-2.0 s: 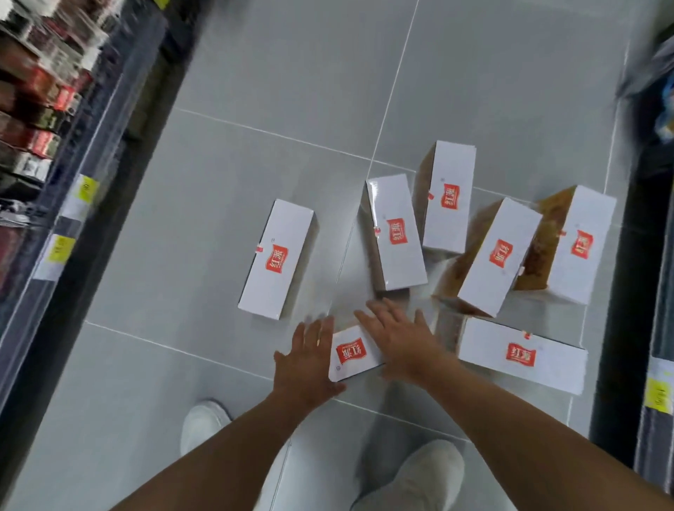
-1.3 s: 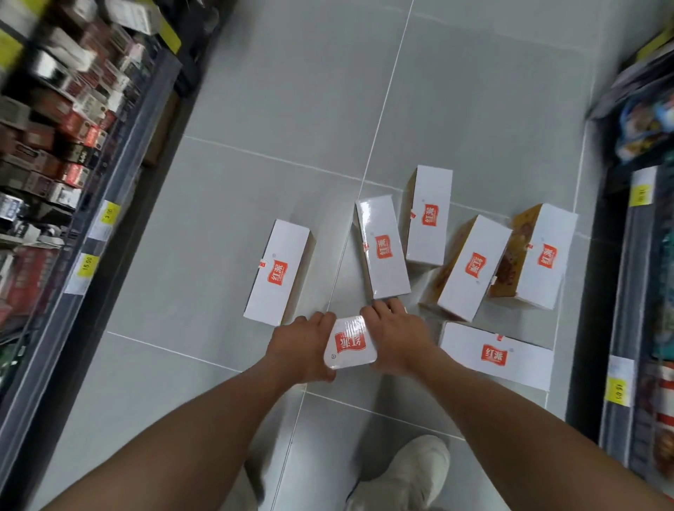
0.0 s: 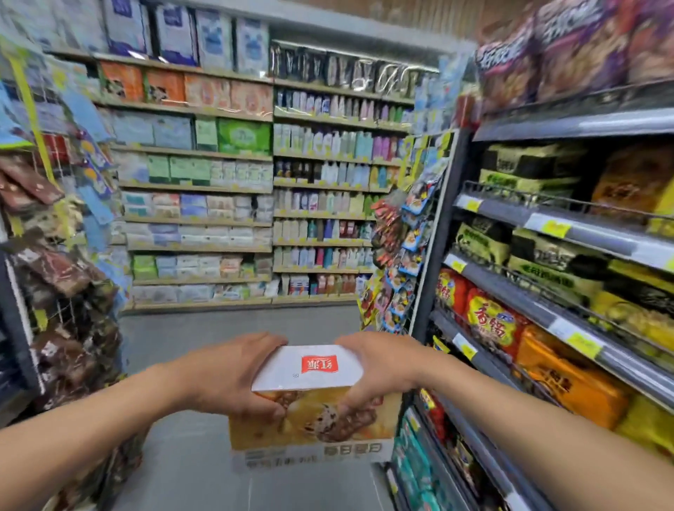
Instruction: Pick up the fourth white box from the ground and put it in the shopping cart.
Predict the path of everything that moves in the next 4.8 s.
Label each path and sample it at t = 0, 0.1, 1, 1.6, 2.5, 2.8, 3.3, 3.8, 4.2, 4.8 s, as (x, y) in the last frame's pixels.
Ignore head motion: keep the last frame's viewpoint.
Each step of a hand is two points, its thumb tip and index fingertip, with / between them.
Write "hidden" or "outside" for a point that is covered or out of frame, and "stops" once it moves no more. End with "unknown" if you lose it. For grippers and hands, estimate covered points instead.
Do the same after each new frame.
left hand: (287, 411)/(292, 341) (298, 393)/(304, 324) unknown
right hand: (337, 406)/(337, 363) (342, 401)/(350, 356) unknown

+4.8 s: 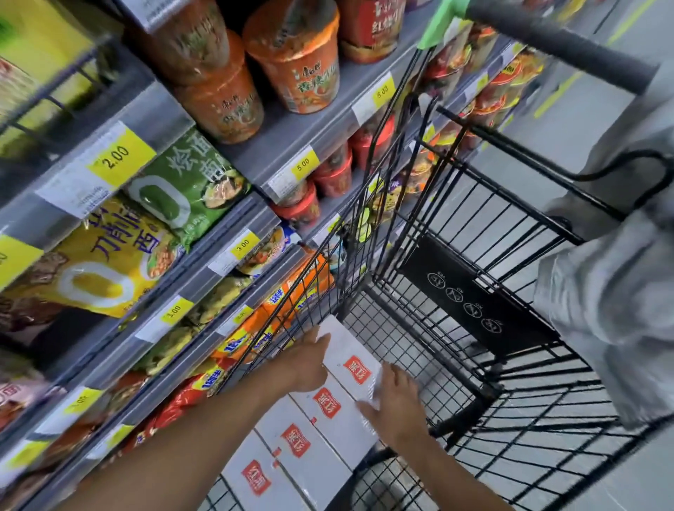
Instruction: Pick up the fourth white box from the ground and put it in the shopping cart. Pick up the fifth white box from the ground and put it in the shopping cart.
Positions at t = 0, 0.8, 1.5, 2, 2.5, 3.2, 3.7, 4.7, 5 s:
left hand: (318, 363)/(326, 326) outside unknown
right hand: (356, 396)/(388, 354) outside unknown

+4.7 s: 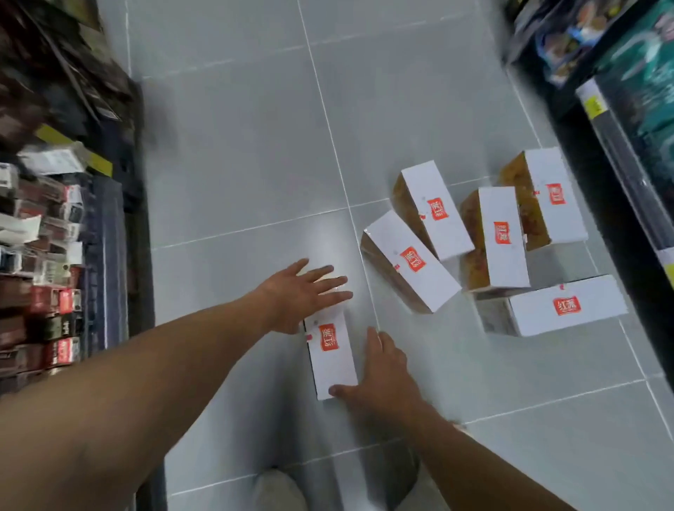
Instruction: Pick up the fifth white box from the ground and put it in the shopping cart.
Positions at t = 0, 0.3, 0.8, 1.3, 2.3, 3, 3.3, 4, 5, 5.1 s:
white box with red logo and yellow sides: (331, 348) (329, 348) (334, 343) (341, 321) hidden hidden hidden hidden hidden hidden
left hand: (299, 329)/(349, 290) (303, 324)/(346, 294) (310, 349)/(328, 298) (313, 338)/(321, 288) unknown
right hand: (323, 379)/(369, 325) (331, 369)/(369, 323) (332, 374)/(355, 312) (333, 340)/(362, 284) unknown

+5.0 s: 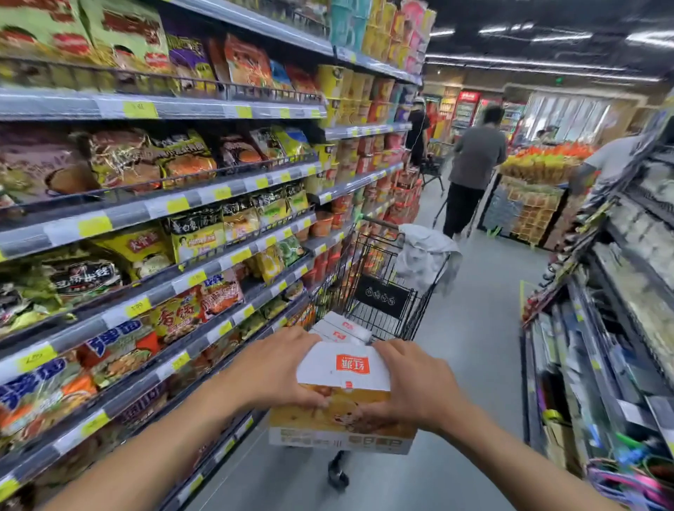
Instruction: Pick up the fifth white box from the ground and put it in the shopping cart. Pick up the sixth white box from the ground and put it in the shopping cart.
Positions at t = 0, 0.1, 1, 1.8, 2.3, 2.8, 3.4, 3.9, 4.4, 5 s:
white box with red logo and yellow sides: (343, 395) (339, 367) (369, 282) (350, 330) (353, 322) (359, 323) (359, 323) hidden hidden hidden
left hand: (331, 404)/(326, 337) (327, 365)/(323, 313) (359, 275)/(359, 261) (344, 316)/(347, 305) (354, 308)/(351, 296) (360, 289)/(352, 268) (341, 277)/(319, 241) (357, 333)/(310, 301) outside unknown
right hand: (349, 408)/(369, 342) (341, 367)/(362, 315) (376, 276)/(384, 262) (359, 325)/(366, 314) (360, 316)/(366, 305) (361, 288)/(364, 267) (374, 266)/(356, 230) (387, 286)/(344, 246) (346, 412)/(259, 364) outside

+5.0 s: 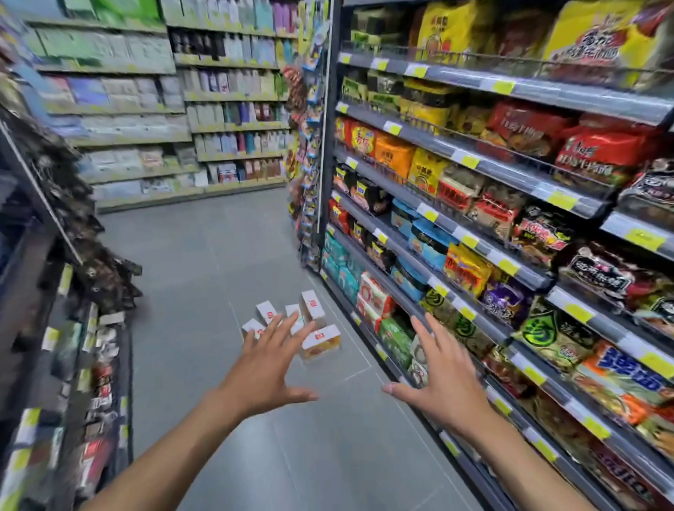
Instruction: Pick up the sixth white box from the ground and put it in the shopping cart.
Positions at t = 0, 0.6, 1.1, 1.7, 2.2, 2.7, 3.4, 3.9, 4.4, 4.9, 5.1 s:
white box with red logo and yellow sides: (321, 340) (321, 340) (321, 340) (321, 340) (320, 338) (321, 348) (311, 304) (294, 233) (330, 212) (403, 263) (432, 307)
left hand: (318, 394)/(312, 319) (334, 302)/(320, 261) (316, 275)/(303, 242) (308, 291)/(298, 279) (313, 339)/(301, 328) (312, 345)/(302, 336) (300, 301)/(293, 290) (274, 227)/(274, 214) (304, 201)/(312, 185) (369, 244)/(391, 225) (396, 282)/(424, 260)
right hand: (386, 383)/(414, 310) (378, 285)/(392, 246) (347, 263)/(352, 236) (333, 292)/(337, 275) (334, 331)/(328, 315) (328, 339)/(325, 327) (323, 299)/(321, 286) (311, 228)/(311, 217) (340, 209)/(356, 193) (411, 268)/(447, 249) (440, 321)/(487, 304)

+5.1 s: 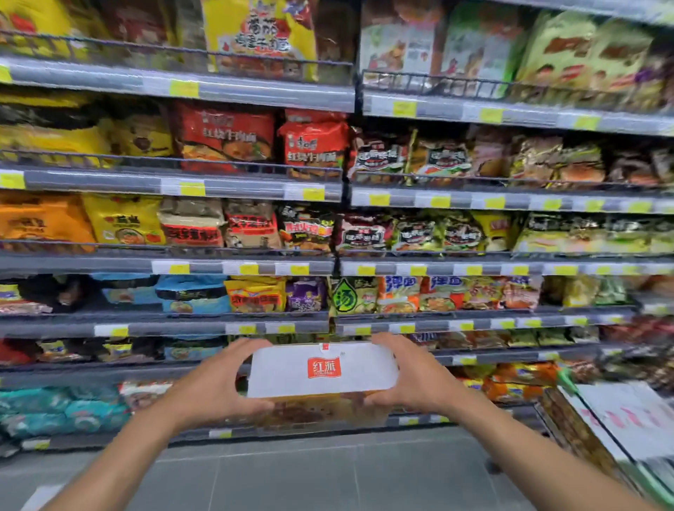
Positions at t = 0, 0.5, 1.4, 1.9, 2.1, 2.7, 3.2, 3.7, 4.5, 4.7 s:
white box with red logo and yellow sides: (322, 384) (519, 431) (636, 366) outside (671, 388) (622, 418) (629, 410) (618, 399) stops
left hand: (273, 405)/(276, 347) (479, 425)/(480, 366) (606, 328)/(596, 313) (670, 336)/(653, 329) (663, 351)/(651, 343) (607, 376)/(603, 379) (612, 377)/(604, 379) (645, 350)/(625, 334) (612, 330)/(589, 301) (592, 348)/(566, 315)
right hand: (363, 399)/(368, 335) (579, 473)/(591, 409) (673, 389)/outside outside outside (658, 446)/(659, 457) (655, 434)/(661, 443) (658, 373)/outside (645, 354)/outside (640, 365)/(656, 348)

